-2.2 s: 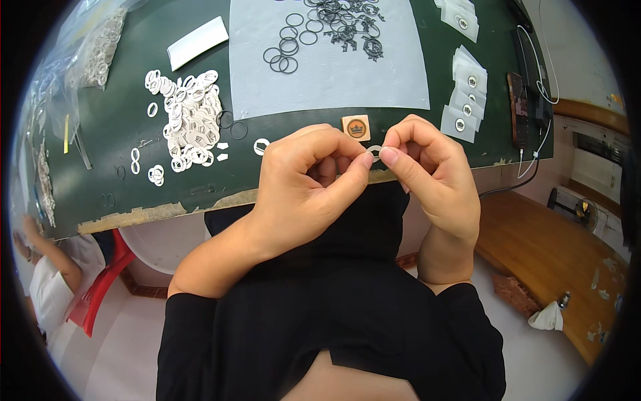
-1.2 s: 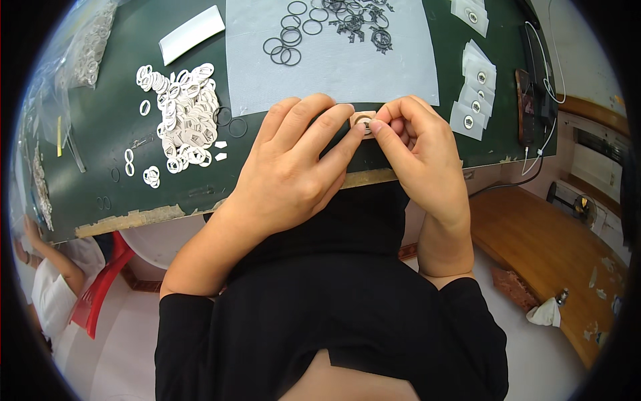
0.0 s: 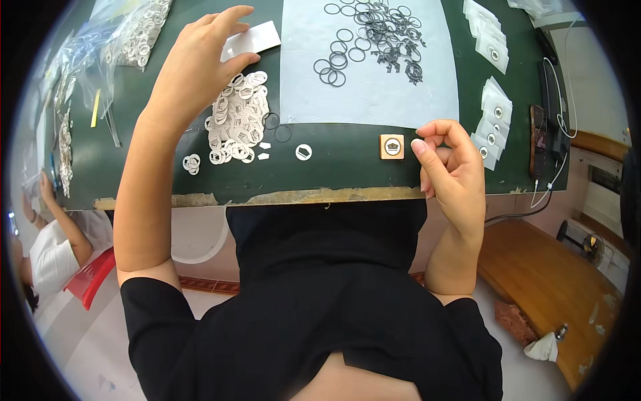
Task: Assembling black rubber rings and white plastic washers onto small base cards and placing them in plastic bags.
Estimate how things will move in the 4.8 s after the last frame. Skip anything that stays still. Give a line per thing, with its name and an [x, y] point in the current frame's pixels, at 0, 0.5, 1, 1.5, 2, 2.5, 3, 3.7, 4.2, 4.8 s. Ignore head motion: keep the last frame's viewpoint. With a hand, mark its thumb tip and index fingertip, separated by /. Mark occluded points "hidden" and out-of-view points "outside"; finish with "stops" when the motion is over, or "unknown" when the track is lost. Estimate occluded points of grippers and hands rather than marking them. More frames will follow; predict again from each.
small translucent plastic sleeve: [252, 40] [357, 133] [372, 194] [416, 205] [395, 167] [386, 170] [394, 141] stops
left hand: [248, 54]/[248, 7] [355, 154]/[362, 87] [375, 166]/[361, 179] [385, 169]/[390, 163] [377, 170]/[348, 128] [386, 166]/[363, 174] [377, 141]/[354, 148] [375, 147]/[352, 153] [376, 143]/[355, 150] [377, 143]/[356, 149]
right hand: [415, 143]/[419, 134] [379, 131]/[394, 93] [382, 175]/[385, 145] [395, 180]/[395, 173] [459, 182]/[448, 188] [428, 174]/[430, 173] [412, 136]/[421, 145] [405, 145]/[417, 152] [396, 149]/[420, 150] [394, 141]/[420, 145]

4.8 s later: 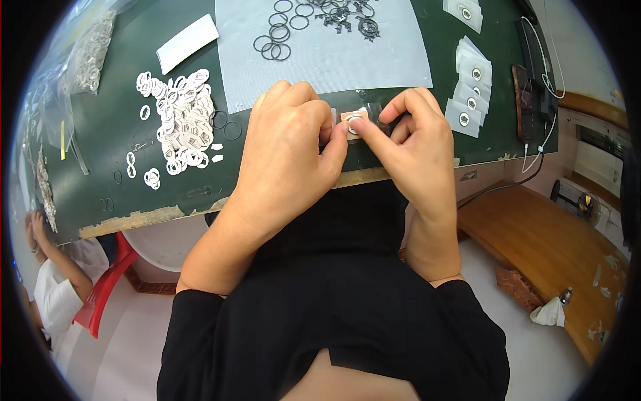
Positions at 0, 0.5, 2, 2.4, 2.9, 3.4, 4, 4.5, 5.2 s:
white plastic washer: [354, 125] [376, 146] hidden [455, 124] stops
small translucent plastic sleeve: [356, 121] [370, 135] [455, 123] stops
black rubber ring: [354, 125] [376, 146] hidden [455, 124] stops
black rubber ring: hidden hidden [366, 40] [354, 123] stops
small black crown emblem: hidden hidden hidden hidden hidden [360, 138] [360, 124] [358, 125] [354, 125]
left hand: [340, 123]/[317, 134] [335, 138]/[316, 145] [313, 22]/[307, 10] [318, 26]/[310, 26] [310, 103]/[316, 86] [340, 138]/[351, 125] [317, 156]/[336, 139] [315, 194]/[313, 181] [339, 166]/[324, 168]
right hand: [360, 118]/[391, 119] [402, 137]/[410, 144] [376, 33]/[381, 24] [364, 126]/[360, 114] [363, 137]/[364, 121] [365, 151]/[371, 138] [364, 123]/[367, 129] [370, 117]/[383, 114] [320, 136]/[318, 119]

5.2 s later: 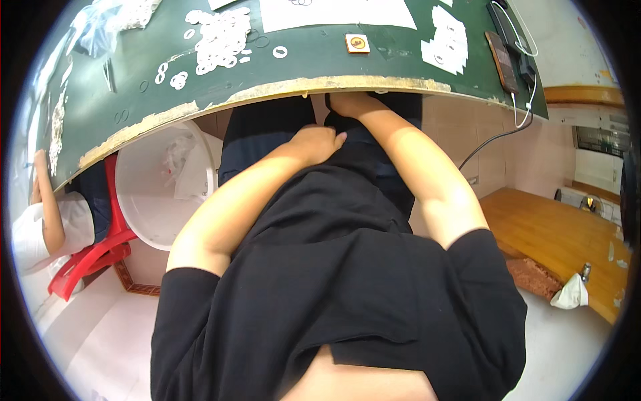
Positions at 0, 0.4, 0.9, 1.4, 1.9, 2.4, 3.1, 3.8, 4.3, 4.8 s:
left hand: [345, 136]/[330, 143] [309, 121]/[305, 118] [284, 140]/[283, 140] [341, 86]/[361, 59] [340, 88]/[360, 58] [344, 88]/[363, 57] [344, 88]/[361, 53] [346, 88]/[361, 53] [347, 87]/[361, 53] [364, 94]/[364, 64]
right hand: [328, 102]/[327, 90] [325, 98]/[325, 86] [397, 128]/[400, 126] [376, 62]/[375, 50] [363, 57]/[370, 46] [367, 55]/[371, 45] [369, 57]/[375, 42] [369, 63]/[373, 41] [369, 61]/[373, 42] [383, 63]/[385, 48]

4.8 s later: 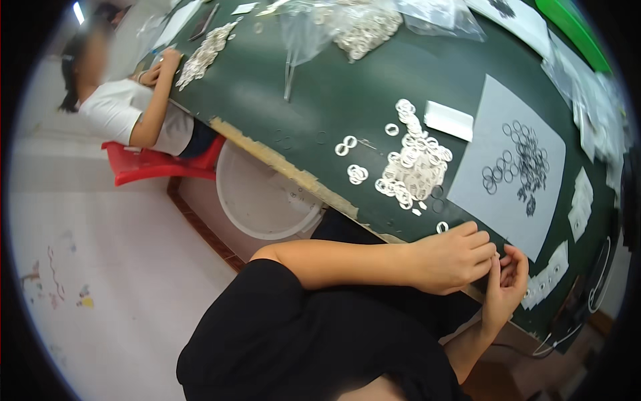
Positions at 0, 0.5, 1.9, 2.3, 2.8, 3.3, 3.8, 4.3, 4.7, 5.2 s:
tiny black emblem strip: hidden hidden hidden [499, 266] [492, 273] [483, 256] stops
left hand: [462, 278]/[480, 260] [467, 271]/[481, 255] [497, 227]/[499, 221] [495, 252]/[491, 265] [490, 259]/[487, 277] [451, 259]/[478, 255] [450, 261]/[479, 255] [449, 263]/[480, 255] [449, 259]/[474, 250] [409, 191]/[409, 183]
right hand: [494, 257]/[505, 246] [499, 248]/[509, 238] [508, 246]/[514, 239] [491, 276]/[503, 265] [491, 274]/[494, 269] [487, 257]/[489, 262] [484, 258]/[488, 261] [486, 258]/[490, 261] [496, 261]/[504, 257] [495, 261]/[497, 264]

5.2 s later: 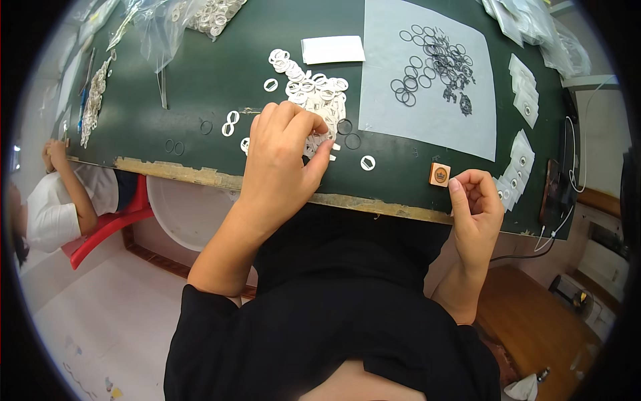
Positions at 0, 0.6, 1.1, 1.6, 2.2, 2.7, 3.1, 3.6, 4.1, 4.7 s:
white plastic washer: hidden [418, 204] [444, 212] [436, 177] [438, 177] stops
small translucent plastic sleeve: [333, 49] [333, 49] [333, 49] [333, 49] [333, 49] [333, 49] [333, 49] [401, 93] [423, 206] [421, 199]
left hand: [323, 141]/[318, 133] [408, 210]/[398, 201] [431, 219]/[427, 205] [409, 193]/[430, 178] [409, 193]/[439, 177] [417, 194]/[447, 173] [332, 62]/[337, 29] [376, 105]/[400, 61] [437, 194]/[412, 207] [428, 179]/[408, 195]
right hand: [453, 181]/[456, 183] [430, 214]/[433, 209] [449, 210]/[449, 210] [442, 178]/[442, 183] [442, 175]/[451, 167] [450, 173]/[456, 159] [453, 175]/[456, 162] [454, 151]/[463, 136] [434, 196]/[435, 173] [429, 190]/[440, 164]

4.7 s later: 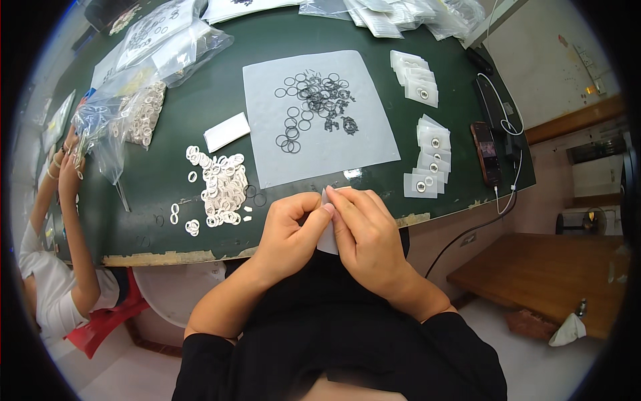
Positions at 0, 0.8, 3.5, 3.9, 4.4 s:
small translucent plastic sleeve: [327, 225] [335, 231] [344, 197] stops
left hand: [327, 206]/[318, 225] [328, 212]/[330, 218] [333, 201]/[317, 211] [335, 196]/[316, 205] [337, 195]/[316, 205]
right hand: [333, 214]/[331, 189] [345, 209]/[348, 202] [357, 193]/[365, 199] [350, 194]/[366, 197] [345, 194]/[368, 198]

